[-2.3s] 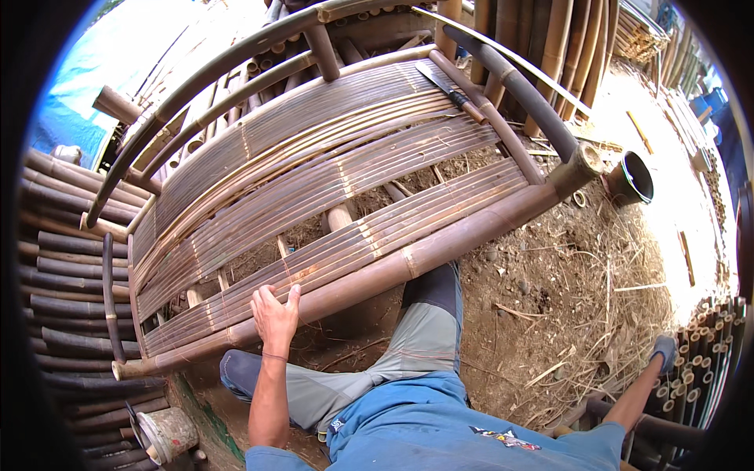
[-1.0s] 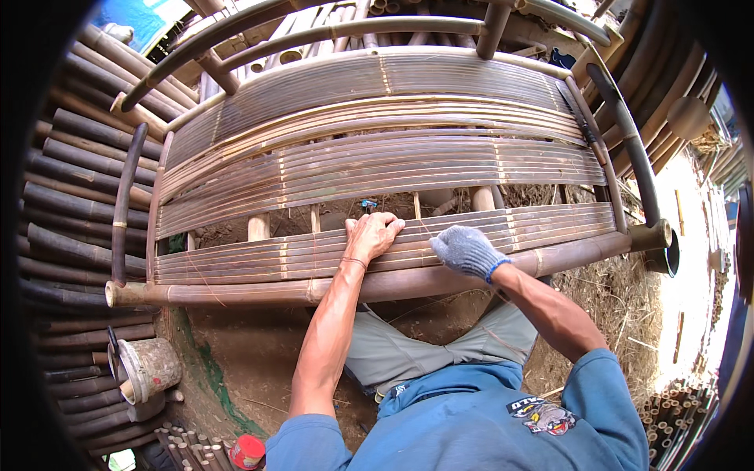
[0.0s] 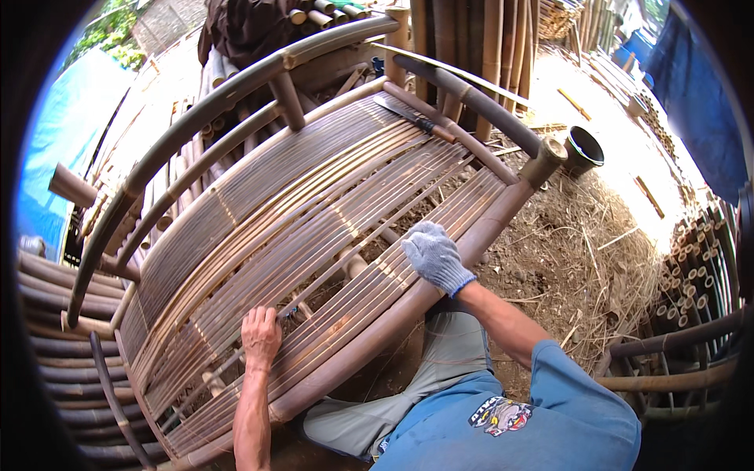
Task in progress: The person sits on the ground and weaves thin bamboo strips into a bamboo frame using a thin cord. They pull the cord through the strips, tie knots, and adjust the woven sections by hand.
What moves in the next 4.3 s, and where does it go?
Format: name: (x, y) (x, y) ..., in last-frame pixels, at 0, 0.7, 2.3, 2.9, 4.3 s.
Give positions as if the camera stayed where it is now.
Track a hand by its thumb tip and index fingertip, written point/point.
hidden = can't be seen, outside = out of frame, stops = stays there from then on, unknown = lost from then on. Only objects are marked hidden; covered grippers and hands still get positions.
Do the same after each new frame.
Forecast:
thin orange cord: (327, 316) (341, 305) (303, 300) (363, 314) (387, 313)
thin bamboo strip: (353, 251) (349, 280) (324, 306) (325, 300) (313, 307)
left hand: (274, 322)/(272, 319) (334, 319)/(301, 317) (296, 305)/(305, 306) (308, 315)/(301, 319) outside
right hand: (402, 243)/(411, 245) (473, 212)/(475, 221) (334, 304)/(332, 308) (647, 267)/(644, 280) (504, 294)/(505, 309)

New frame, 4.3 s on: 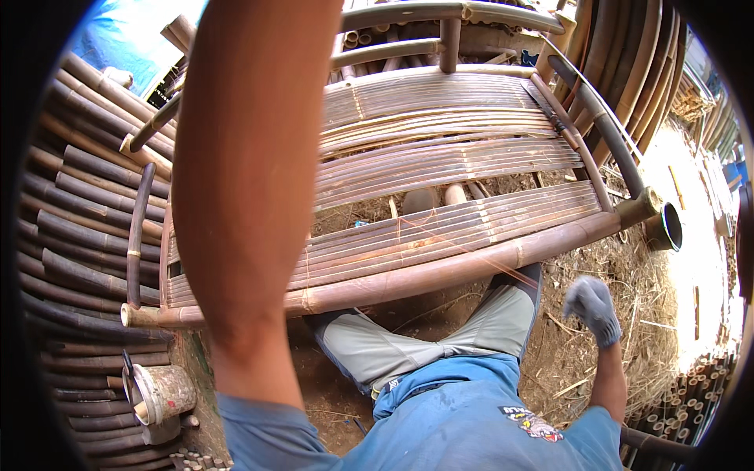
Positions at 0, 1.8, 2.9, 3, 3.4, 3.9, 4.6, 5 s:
thin orange cord: (471, 253) (466, 262) (426, 226) (428, 226) (413, 241) (416, 265) (464, 273) (464, 273)
left hand: outside (155, 402)/(147, 391) (392, 233)/(391, 222) (391, 232)/(391, 223) (392, 228)/(386, 241) (392, 225)/(389, 232) (502, 189)/(501, 183) (529, 196)/(519, 195)
right hand: (576, 286)/(569, 301) (629, 310)/(640, 306) (418, 224)/(427, 229) (415, 231)/(430, 241) (409, 161)/(402, 179) (405, 268)/(409, 265) (568, 335)/(578, 331) (568, 234)/(581, 223)

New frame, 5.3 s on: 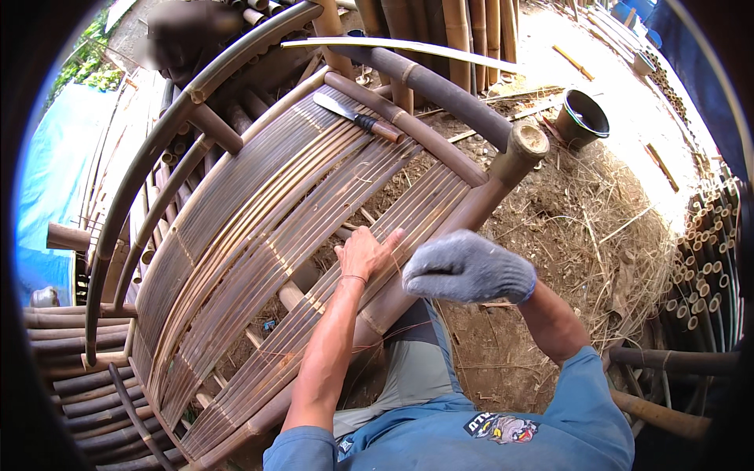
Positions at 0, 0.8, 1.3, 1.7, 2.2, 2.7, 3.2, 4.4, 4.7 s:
thin orange cord: (395, 261) (379, 200) (371, 212) (371, 227) (463, 212) (483, 244) (399, 227) (398, 267) hidden
left hand: (398, 231)/(364, 238) (359, 229)/(358, 235) (366, 228)/(365, 231) (366, 224)/(369, 228) (360, 217)/(366, 223) (363, 224)/(365, 220) (396, 242)/(369, 235) (399, 227)/(374, 221) (332, 302)/(314, 293)
right hand: (426, 286)/(424, 283) (401, 180)/(405, 183) (381, 220)/(383, 220) (374, 229)/(369, 219) (642, 191)/(603, 185) (709, 286)/(719, 274) (401, 244)/(410, 219) (453, 245)/(469, 260) (467, 228)/(470, 243)

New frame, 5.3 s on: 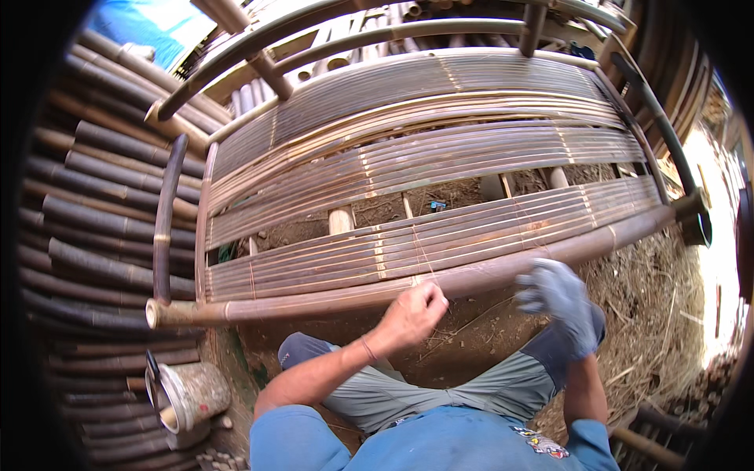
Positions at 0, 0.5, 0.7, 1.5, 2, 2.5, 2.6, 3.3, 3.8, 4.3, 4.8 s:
thin orange cord: (424, 257) (409, 225) (410, 210) (428, 252) (463, 206) (407, 213) (406, 215) (500, 278) (508, 271) (513, 259) (509, 253)
left hand: (442, 302)/(438, 304) (400, 231)/(390, 217) (405, 228)/(398, 227) (396, 233)/(391, 226) (393, 200)/(401, 194) (404, 222)/(404, 224) (405, 225)/(402, 228) (402, 206)/(401, 205) (399, 226)/(398, 224) (451, 405)/(462, 387) (388, 222)/(382, 221)
right hand: (545, 276)/(535, 267) (427, 210)/(432, 229) (438, 175)/(449, 200) (450, 290)/(453, 289) (592, 211)/(581, 236) (414, 222)/(417, 220) (416, 222)/(420, 223) (653, 408)/(639, 422) unknown

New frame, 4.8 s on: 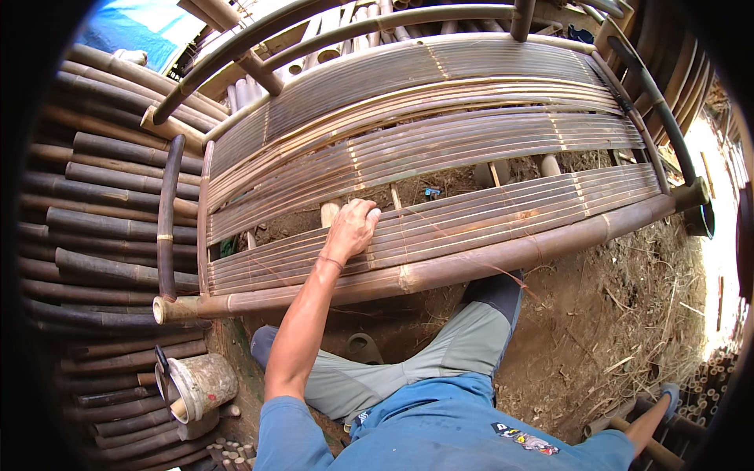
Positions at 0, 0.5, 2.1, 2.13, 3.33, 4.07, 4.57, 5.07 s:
thin orange cord: (507, 238) (415, 223) (454, 227) (454, 227) hidden hidden hidden hidden
thin orange cord: (269, 277) (269, 277) (269, 277) (269, 277) (261, 263) (230, 269) (284, 227) (249, 244)
left hand: (378, 213)/(373, 212) (394, 213)/(390, 220) (274, 279)/(282, 269) (271, 283)/(278, 275) (262, 253)/(263, 252) (273, 274)/(269, 250) (261, 243)/(262, 249) (250, 241)/(253, 245)
right hand: (674, 377)/(678, 381) (418, 245)/(439, 228) (527, 233)/(519, 250) (539, 237)/(534, 253) (272, 274)/(288, 279) (233, 254)/(246, 255) (323, 213)/(332, 215) (258, 246)/(261, 236)

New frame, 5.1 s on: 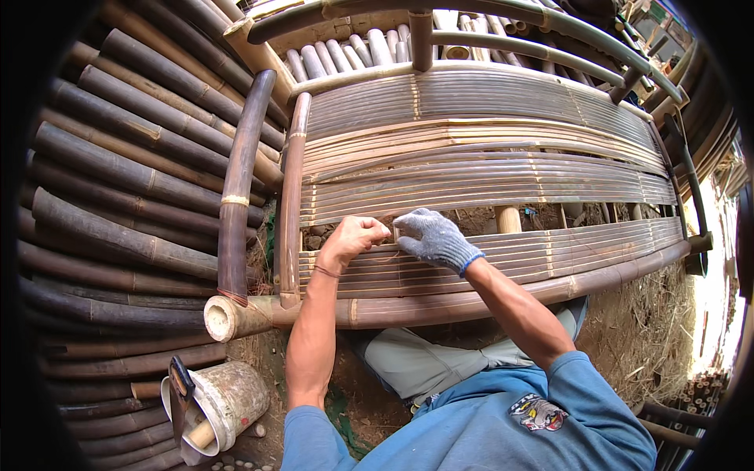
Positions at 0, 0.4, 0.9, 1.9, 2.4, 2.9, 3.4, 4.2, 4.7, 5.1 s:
thin orange cord: (392, 235) (527, 301) (534, 317) (428, 250) (417, 271) hidden hidden hidden (394, 220) (444, 274)
thin bamboo strip: hidden hidden hidden hidden hidden (506, 204) (496, 229) (478, 229) (502, 226) (495, 225)
left hand: (388, 231)/(387, 236) (378, 230)/(378, 230) (489, 322)/(481, 318) (393, 239)/(391, 249) (392, 242)/(391, 249) (377, 226)/(366, 217) (384, 238)/(374, 236) (386, 224)/(380, 229) (386, 228)/(381, 231) (378, 221)/(383, 224)
right hand: (401, 239)/(399, 227) (657, 366)/(639, 381) (711, 363)/(716, 361) (455, 266)/(473, 276) (442, 311)/(446, 312) (504, 205)/(508, 204) (499, 206)/(506, 216) (583, 177)/(588, 185) (408, 232)/(410, 230) (523, 313)/(523, 329)

